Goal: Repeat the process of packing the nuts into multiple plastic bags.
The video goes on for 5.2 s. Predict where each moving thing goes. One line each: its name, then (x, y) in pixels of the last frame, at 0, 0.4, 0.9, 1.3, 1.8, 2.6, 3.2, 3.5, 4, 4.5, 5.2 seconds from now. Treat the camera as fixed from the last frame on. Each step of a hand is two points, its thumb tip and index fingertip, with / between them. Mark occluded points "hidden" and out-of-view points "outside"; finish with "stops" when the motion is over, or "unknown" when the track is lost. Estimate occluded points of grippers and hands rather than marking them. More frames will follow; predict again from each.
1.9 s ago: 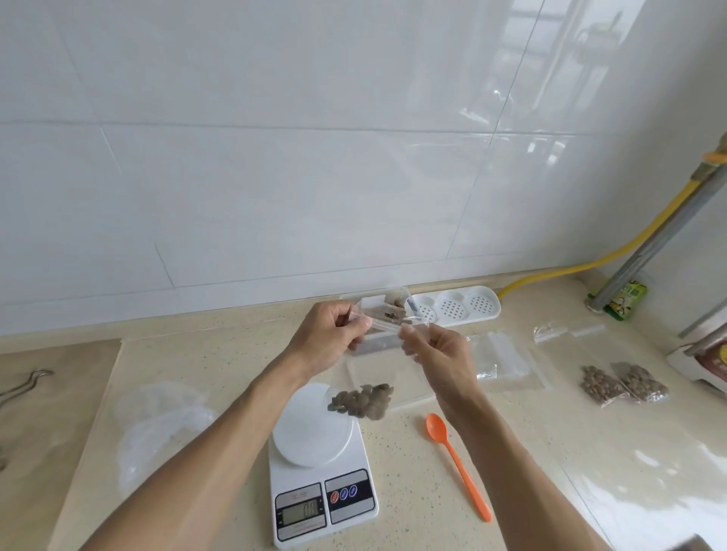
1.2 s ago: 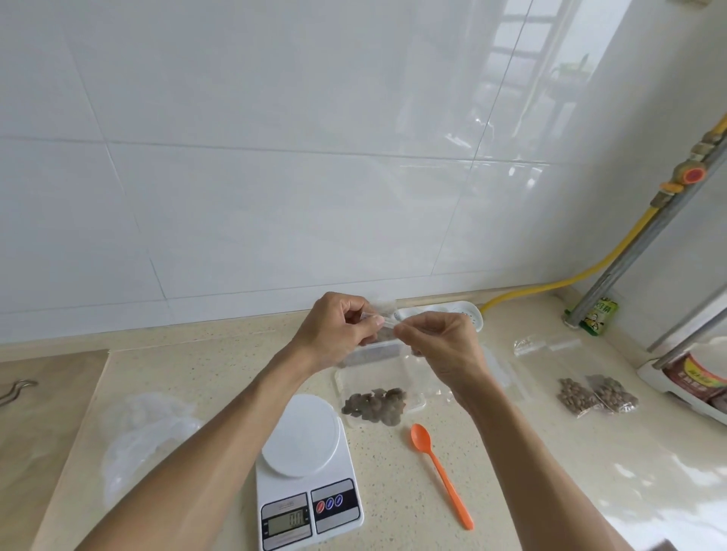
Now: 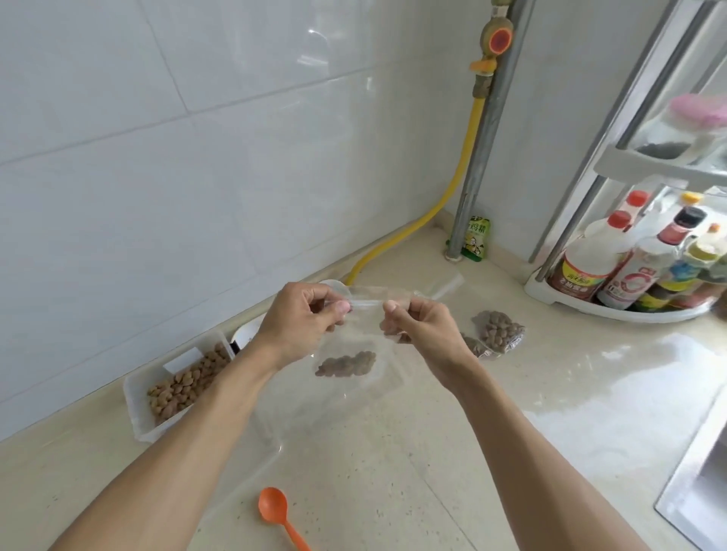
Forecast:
clear zip bag of nuts: (354, 339) (425, 307) (438, 329) (432, 329) (443, 333) stops
clear zip bag: hidden hidden hidden hidden (341, 372) (319, 377) (136, 547) outside stops
left hand: (344, 303)/(349, 312) (390, 285)/(394, 290) (408, 311)/(405, 319) (398, 308)/(384, 300) (332, 386)/(313, 337) (303, 354)/(312, 349) outside/(86, 521) outside outside outside outside
right hand: (382, 303)/(384, 320) (462, 335)/(472, 336) (479, 336)/(500, 337) (464, 322)/(476, 322) (363, 357)/(378, 345) (348, 340)/(350, 345) (187, 491)/(184, 507) (163, 539)/outside outside outside outside

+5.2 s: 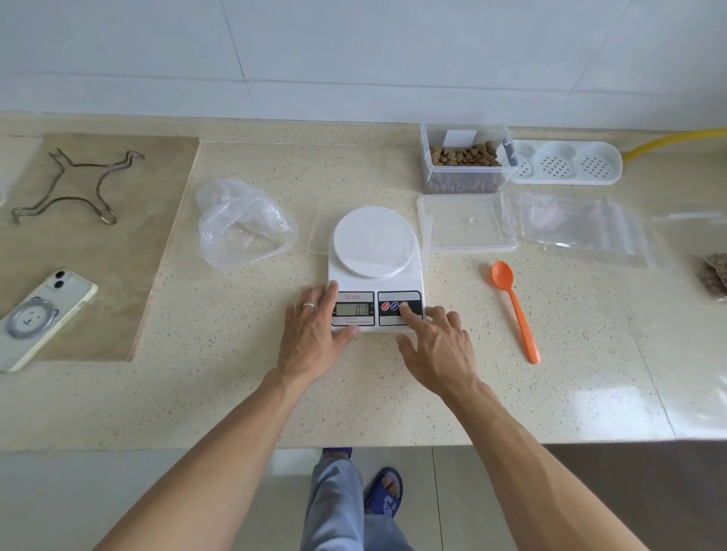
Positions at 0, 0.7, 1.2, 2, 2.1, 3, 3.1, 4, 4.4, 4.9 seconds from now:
clear zip bag: (369, 235) (369, 235) (369, 235) (405, 223) (410, 214) (432, 155) (427, 147) (381, 162) (377, 154) (388, 143)
orange plastic spoon: (517, 308) (513, 312) (499, 272) (469, 186) (471, 179) (490, 140) (500, 141) (476, 160) (494, 157) (486, 130)
left hand: (359, 324)/(331, 281) (466, 287)/(455, 252) (443, 231)/(434, 203) (433, 172)/(434, 186) (441, 162)/(443, 178) (456, 178)/(452, 104) (449, 169)/(446, 103) (428, 165)/(411, 118) (436, 157)/(421, 109) (458, 149)/(450, 102)
right hand: (401, 331)/(404, 298) (532, 329)/(548, 335) (499, 282)/(501, 279) (443, 203)/(444, 208) (449, 195)/(447, 205) (458, 147)/(456, 155) (471, 136)/(468, 150) (499, 143)/(492, 143) (527, 146)/(518, 146) (526, 109)/(514, 109)

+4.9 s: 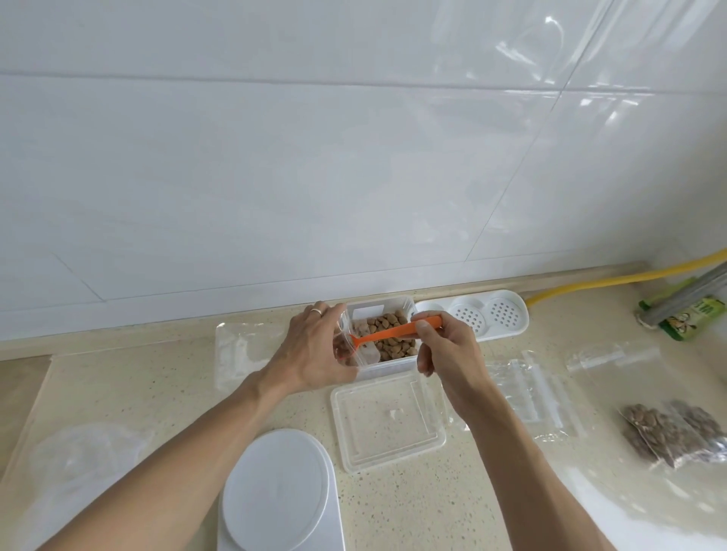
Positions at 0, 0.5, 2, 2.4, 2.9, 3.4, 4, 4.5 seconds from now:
clear zip bag: (284, 354) (328, 341) (333, 339) (336, 336) (310, 346) (314, 342) (339, 339) (305, 350)
orange plastic spoon: (389, 333) (381, 325) (403, 321) (392, 311) (394, 333) (398, 340) (386, 317) (424, 327)
left hand: (361, 367)/(347, 302) (362, 357)/(338, 297) (345, 356)/(331, 302) (348, 350)/(334, 296) (328, 363)/(308, 310) (328, 354)/(309, 302) (348, 348)/(334, 299) (320, 365)/(306, 313)
right hand: (422, 325)/(410, 325) (409, 312)/(399, 311) (438, 317)/(430, 314) (421, 304)/(412, 303) (406, 331)/(399, 326) (426, 343)/(419, 340) (412, 311)/(402, 309) (441, 319)/(432, 320)

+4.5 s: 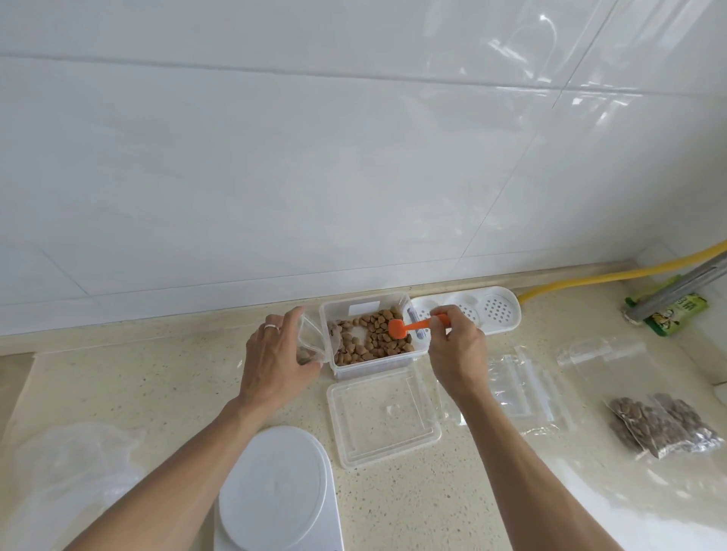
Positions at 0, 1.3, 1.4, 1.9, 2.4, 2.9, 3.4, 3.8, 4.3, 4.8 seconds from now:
clear zip bag: (302, 347) (337, 334) (341, 337) (378, 393) (403, 492) (412, 506) (391, 520) (329, 499) (310, 475) (308, 478)
orange plastic spoon: (421, 324) (380, 321) (388, 319) (490, 396) (462, 547) outside stops
left hand: (317, 362)/(303, 309) (350, 349)/(339, 295) (351, 351)/(340, 299) (392, 418)/(376, 350) (416, 526)/(411, 433) (426, 540)/(419, 441) (402, 512)/(385, 471) (295, 471)/(290, 483) (257, 438)/(274, 418) (223, 543)/(215, 472)
right hand: (439, 316)/(429, 317) (404, 315)/(393, 314) (416, 314)/(405, 313) (542, 405)/(531, 399) outside (503, 543)/outside (457, 469)/(440, 475) (405, 464)/(400, 468) (375, 461)/(378, 449) (302, 468)/(320, 413)

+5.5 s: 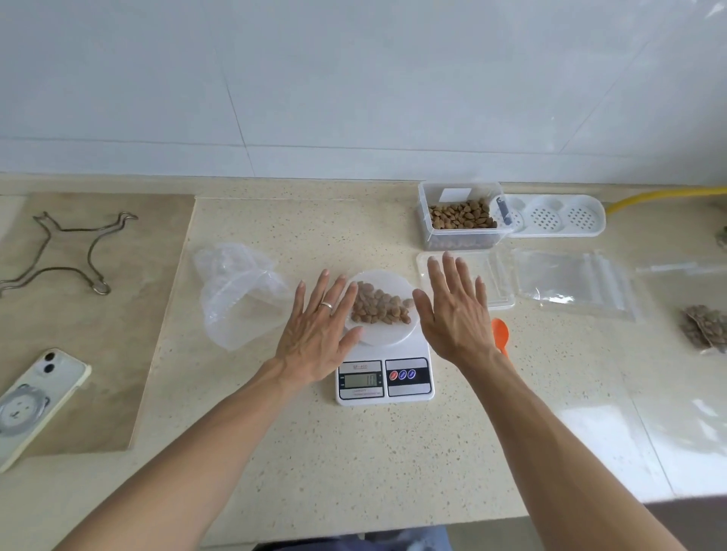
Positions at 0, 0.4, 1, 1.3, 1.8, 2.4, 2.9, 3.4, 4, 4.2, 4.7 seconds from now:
clear zip bag: (398, 304) (398, 304) (414, 298) (432, 268) (463, 259) (470, 268) (489, 262) (592, 277) outside outside (725, 307)
left hand: (360, 325)/(350, 281) (416, 288)/(412, 244) (452, 257)/(446, 251) (450, 201)/(443, 221) (463, 186)/(454, 205) (498, 204)/(485, 222) (512, 199)/(508, 215) (622, 221)/(617, 231) outside outside (717, 268)/(703, 269)
right hand: (419, 289)/(434, 255) (494, 297)/(507, 287) (465, 311)/(470, 303) (488, 252)/(478, 261) (510, 227)/(505, 248) (514, 226)/(513, 248) (560, 230)/(550, 249) (667, 243)/(646, 257) outside outside outside

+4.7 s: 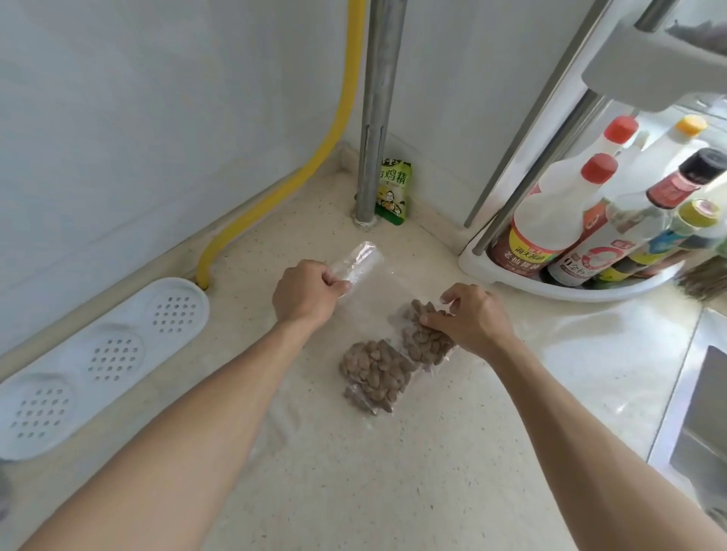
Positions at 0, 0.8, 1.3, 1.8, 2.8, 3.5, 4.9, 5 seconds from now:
clear zip bag: hidden (182, 453) (177, 461) outside outside outside stops
left hand: (348, 280)/(336, 290) (173, 443)/(143, 397) (154, 463)/(149, 432) outside outside outside outside outside
right hand: (420, 312)/(443, 298) (212, 415)/(249, 372) (230, 427)/(257, 373) outside outside outside outside outside

